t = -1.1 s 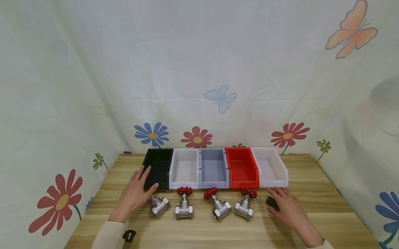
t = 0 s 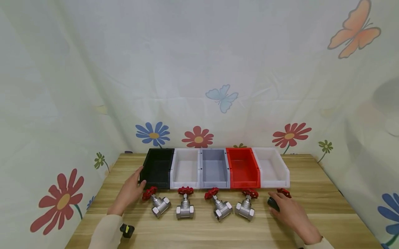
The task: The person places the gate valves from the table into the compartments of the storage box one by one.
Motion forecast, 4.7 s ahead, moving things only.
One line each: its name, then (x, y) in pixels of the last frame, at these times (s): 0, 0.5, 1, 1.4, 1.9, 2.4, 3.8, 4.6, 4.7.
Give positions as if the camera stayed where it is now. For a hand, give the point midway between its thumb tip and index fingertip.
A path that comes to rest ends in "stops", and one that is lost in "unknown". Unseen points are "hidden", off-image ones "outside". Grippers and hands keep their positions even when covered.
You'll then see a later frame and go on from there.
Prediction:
black gate valve with red handwheel: (277, 201) (277, 200) (277, 200) (279, 198) (283, 190) (285, 181) (276, 168) (272, 167) (271, 168)
right hand: (264, 200) (264, 199) (266, 202) (268, 199) (272, 192) (274, 184) (269, 171) (264, 170) (263, 171)

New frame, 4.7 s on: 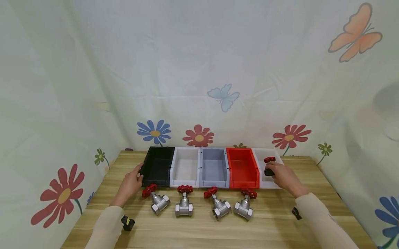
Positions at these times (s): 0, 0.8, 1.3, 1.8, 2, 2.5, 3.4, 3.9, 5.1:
right hand: (262, 171) (259, 173) (258, 172) (258, 171) (259, 170) (261, 169) (257, 176) (249, 186) (237, 201)

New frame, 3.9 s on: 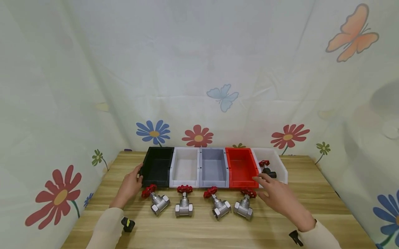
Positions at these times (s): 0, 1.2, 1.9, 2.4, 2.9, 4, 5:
right hand: (249, 185) (237, 201) (234, 206) (232, 206) (232, 205) (236, 206) (239, 203)

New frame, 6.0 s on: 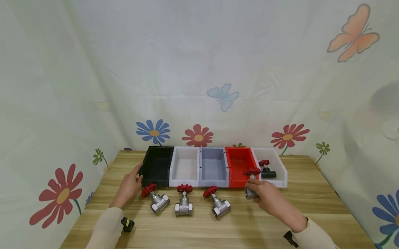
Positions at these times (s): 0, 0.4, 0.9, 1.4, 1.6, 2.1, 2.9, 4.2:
silver gate valve with red handwheel: (252, 186) (254, 179) (253, 172) (251, 165) (250, 163) (247, 160) (243, 160) (240, 165)
right hand: (243, 191) (245, 186) (244, 178) (243, 170) (242, 168) (239, 165) (236, 163) (232, 168)

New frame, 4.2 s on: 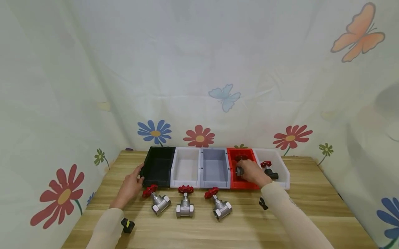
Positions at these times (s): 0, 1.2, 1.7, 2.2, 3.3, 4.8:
right hand: (234, 169) (233, 171) (233, 171) (232, 169) (232, 167) (221, 189)

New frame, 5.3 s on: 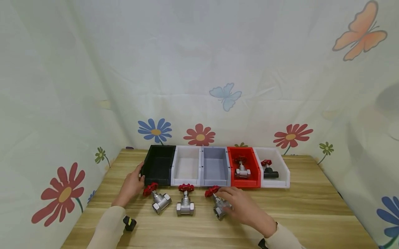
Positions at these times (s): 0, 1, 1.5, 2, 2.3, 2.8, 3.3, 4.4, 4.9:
silver gate valve with red handwheel: (219, 203) (219, 203) (219, 203) (219, 203) (219, 203) (219, 203) (218, 203) (219, 200) (222, 194)
right hand: (215, 200) (214, 207) (213, 208) (212, 211) (212, 211) (212, 212) (213, 211) (214, 208) (217, 203)

